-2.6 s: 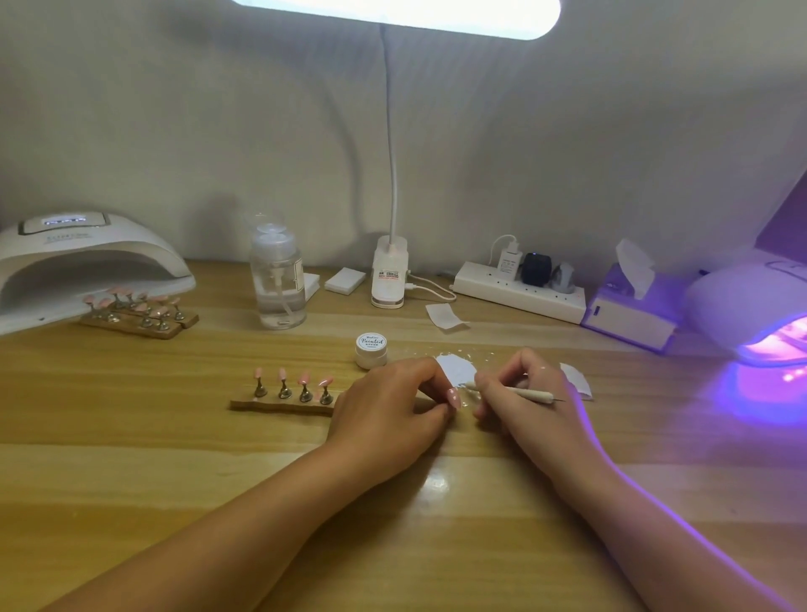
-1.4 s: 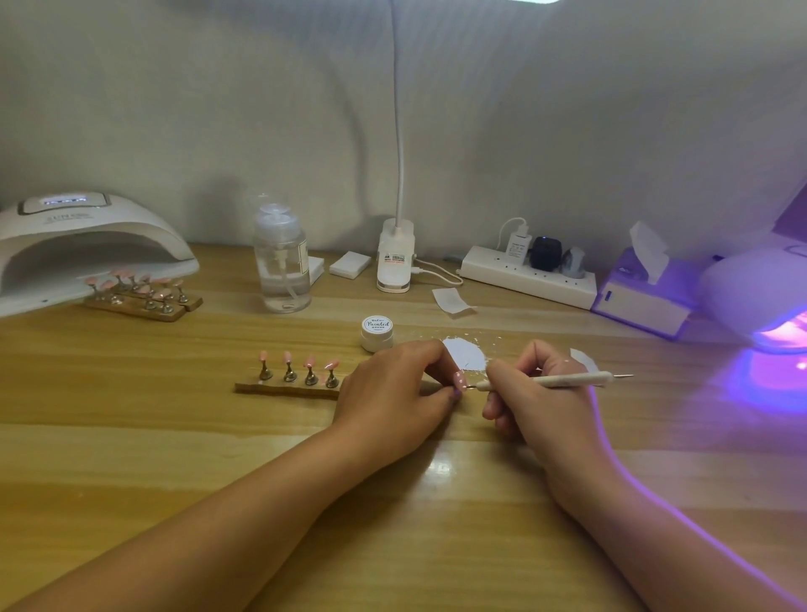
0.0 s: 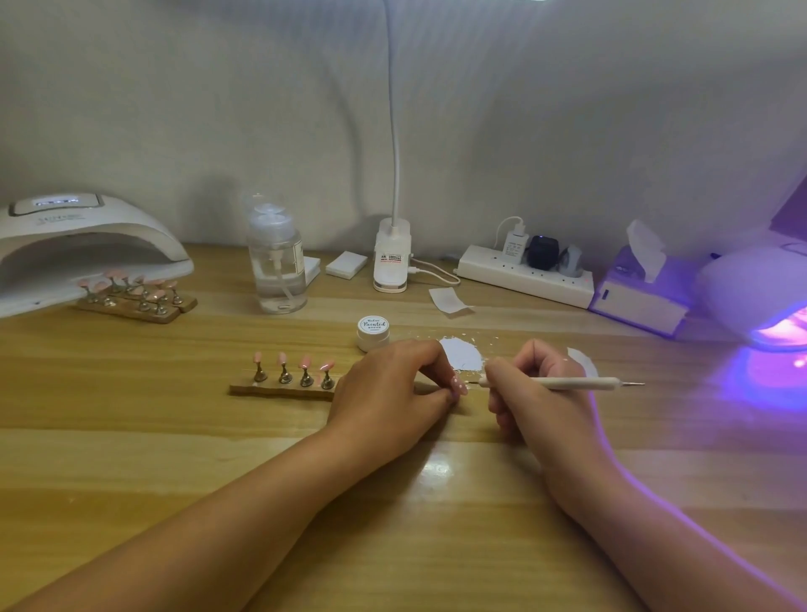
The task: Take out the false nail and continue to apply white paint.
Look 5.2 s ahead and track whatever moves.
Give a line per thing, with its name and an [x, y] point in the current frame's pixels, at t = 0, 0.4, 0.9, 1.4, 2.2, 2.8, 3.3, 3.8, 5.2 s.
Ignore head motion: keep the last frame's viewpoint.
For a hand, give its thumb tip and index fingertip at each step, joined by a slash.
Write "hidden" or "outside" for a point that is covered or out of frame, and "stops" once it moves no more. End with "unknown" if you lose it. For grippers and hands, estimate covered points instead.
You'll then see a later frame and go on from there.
white dotting tool: [555, 382] [548, 384] [556, 382] [550, 383] [580, 381] [573, 376] [553, 382] [510, 359] [536, 359]
pink false nail on metal stand: [458, 386] [458, 386] [459, 385] [458, 386] [458, 384] [466, 359] [361, 357] [350, 371] [351, 371]
pink false nail on metal stand: [327, 376] [327, 376] [327, 376] [327, 376] [327, 376] [327, 376] [327, 376] hidden [465, 387]
left hand: [458, 389]/[454, 392] [459, 388]/[455, 392] [460, 387]/[455, 391] [457, 388]/[454, 389] [456, 388]/[458, 389] [467, 365]/[467, 360] [375, 369]/[371, 356] [363, 387]/[354, 360] [471, 399]/[469, 393]
right hand: [484, 369]/[507, 384] [482, 372]/[503, 387] [485, 371]/[504, 389] [483, 379]/[494, 389] [508, 359]/[525, 384] [514, 328]/[518, 339] [490, 343]/[507, 363] [505, 343]/[492, 332] [499, 349]/[507, 361]

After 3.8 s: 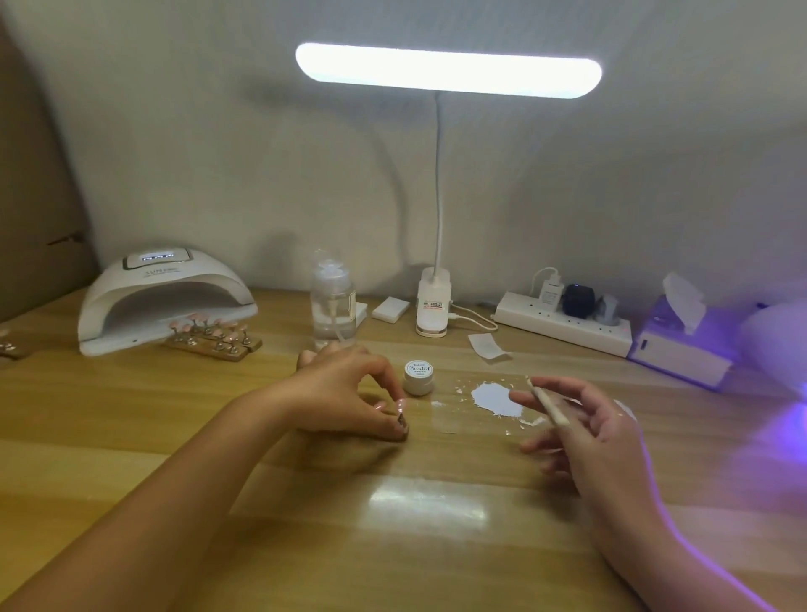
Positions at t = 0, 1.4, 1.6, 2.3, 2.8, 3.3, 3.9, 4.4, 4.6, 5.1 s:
white dotting tool: [550, 408] [575, 408] [569, 413] [612, 412] [597, 426] [591, 428] [601, 427] [594, 428] stops
left hand: [412, 428]/[403, 402] [513, 445]/[511, 439] [510, 446]/[503, 439] [501, 430]/[512, 428] [500, 438]/[508, 439] stops
right hand: [544, 392]/[531, 381] [538, 397]/[546, 409] [531, 402]/[539, 414] [548, 371]/[555, 383] [525, 414]/[547, 426] [520, 417]/[542, 428] [529, 415]/[554, 432] [523, 422]/[538, 436] [520, 420]/[538, 436] [520, 422]/[544, 442]

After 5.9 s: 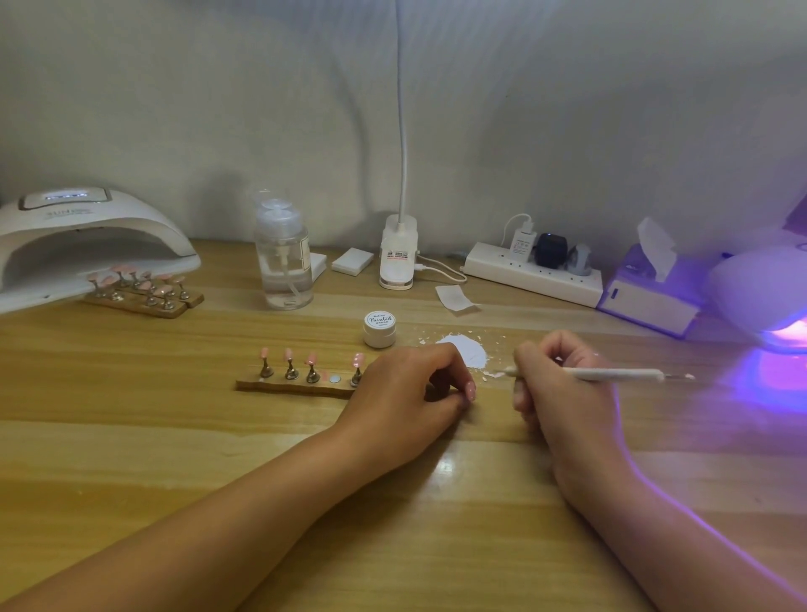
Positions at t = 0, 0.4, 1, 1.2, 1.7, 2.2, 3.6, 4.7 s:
white dotting tool: [593, 374] [519, 335] [560, 351] [532, 367] [525, 368] [585, 364] [577, 378] [564, 370]
right hand: [506, 347]/[529, 370] [556, 313]/[540, 291] [559, 301]/[550, 338] [499, 346]/[508, 360] [492, 348]/[500, 363] [500, 335]/[521, 351] [504, 319]/[520, 349] [502, 333]/[516, 347]

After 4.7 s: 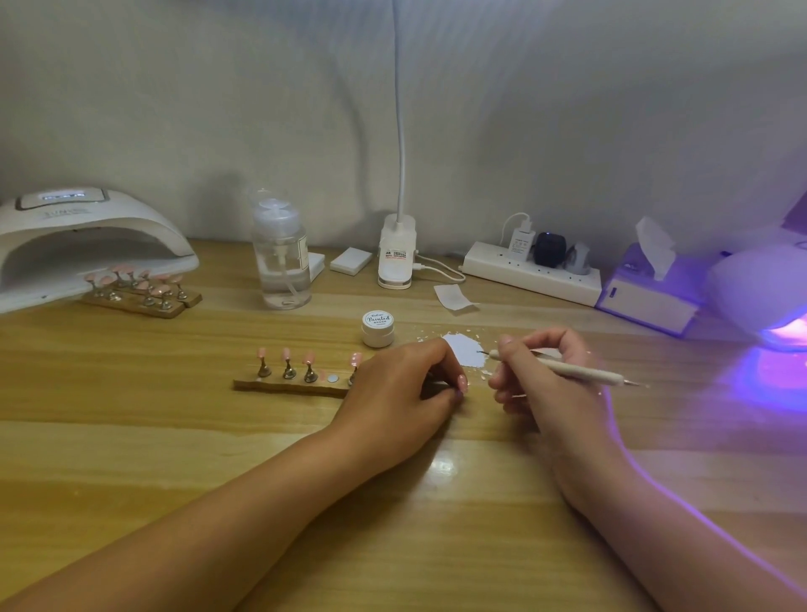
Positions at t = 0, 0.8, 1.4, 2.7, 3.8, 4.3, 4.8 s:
white dotting tool: [562, 368] [554, 375] [568, 371] [554, 374] [583, 368] [581, 374] [563, 376]
pink false nail on metal stand: [463, 385] [462, 386] [463, 386] [462, 385] [463, 385] [475, 378] [309, 322]
left hand: [456, 388]/[466, 387] [457, 388]/[465, 388] [456, 388]/[466, 388] [455, 388]/[465, 388] [456, 388]/[465, 386] [469, 381]/[480, 377] [319, 337]/[318, 328]
right hand: [500, 332]/[514, 346] [494, 364]/[517, 382] [506, 316]/[516, 339] [485, 369]/[506, 388] [509, 351]/[525, 375] [519, 323]/[535, 348] [505, 330]/[515, 354]

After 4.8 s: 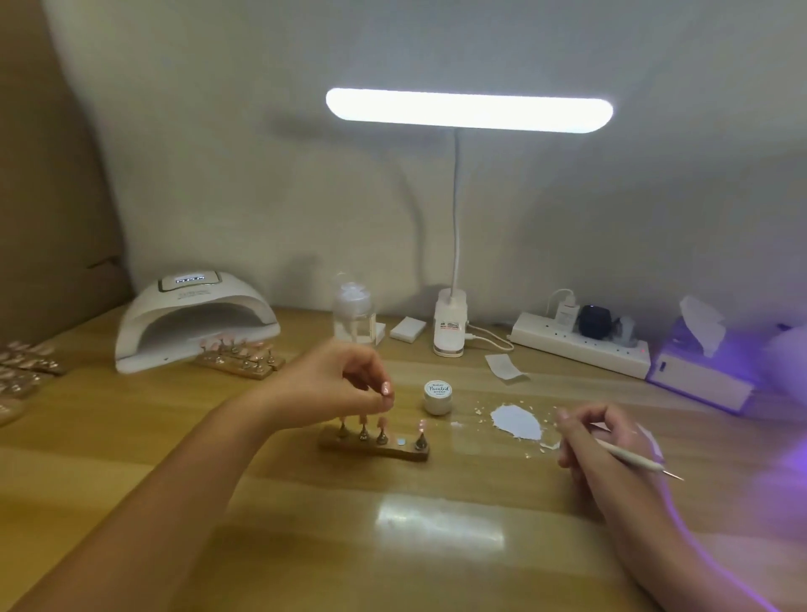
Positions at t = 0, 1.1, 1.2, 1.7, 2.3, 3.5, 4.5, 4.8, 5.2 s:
white dotting tool: [615, 452] [577, 441] [584, 433] [594, 421] [597, 422] [621, 435] [613, 445] stops
pink false nail on metal stand: [386, 392] [401, 434] stops
pink false nail on metal stand: [382, 432] [383, 429] [383, 428] [382, 403] [540, 462] [536, 454] [525, 460] stops
left hand: [394, 406]/[393, 398] [391, 438]/[389, 426] [391, 437]/[388, 429] [381, 407]/[382, 406] [535, 465]/[547, 468] [534, 459]/[543, 455] [526, 464]/[523, 465] [530, 463]/[524, 460] [527, 465]/[523, 467]
right hand: [558, 405]/[568, 428] [576, 403]/[574, 392] [583, 395]/[596, 392] [583, 389]/[562, 388] [579, 397]/[563, 415] [568, 399]/[578, 413] [541, 438]/[562, 448] [541, 399]/[549, 422] [545, 436]/[567, 455]

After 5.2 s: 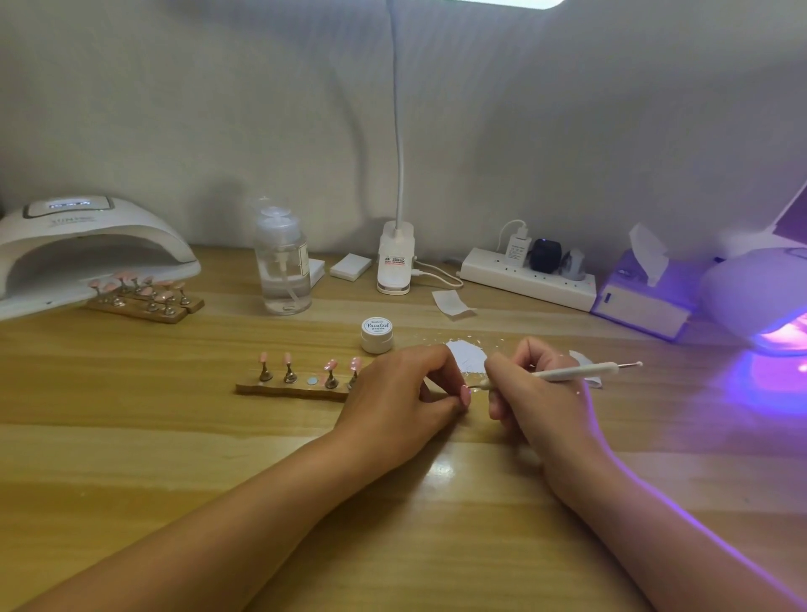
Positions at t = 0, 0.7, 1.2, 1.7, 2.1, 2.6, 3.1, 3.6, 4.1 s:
white dotting tool: [555, 375] [552, 376] [551, 377] [555, 375] [552, 375] [551, 374] [550, 373] [551, 374] [576, 371]
right hand: [486, 368]/[507, 386] [483, 370]/[502, 386] [483, 372]/[502, 387] [491, 375]/[509, 392] [487, 376]/[504, 389] [486, 376]/[501, 389] [489, 379]/[513, 397] [488, 372]/[509, 389] [508, 355]/[529, 381]

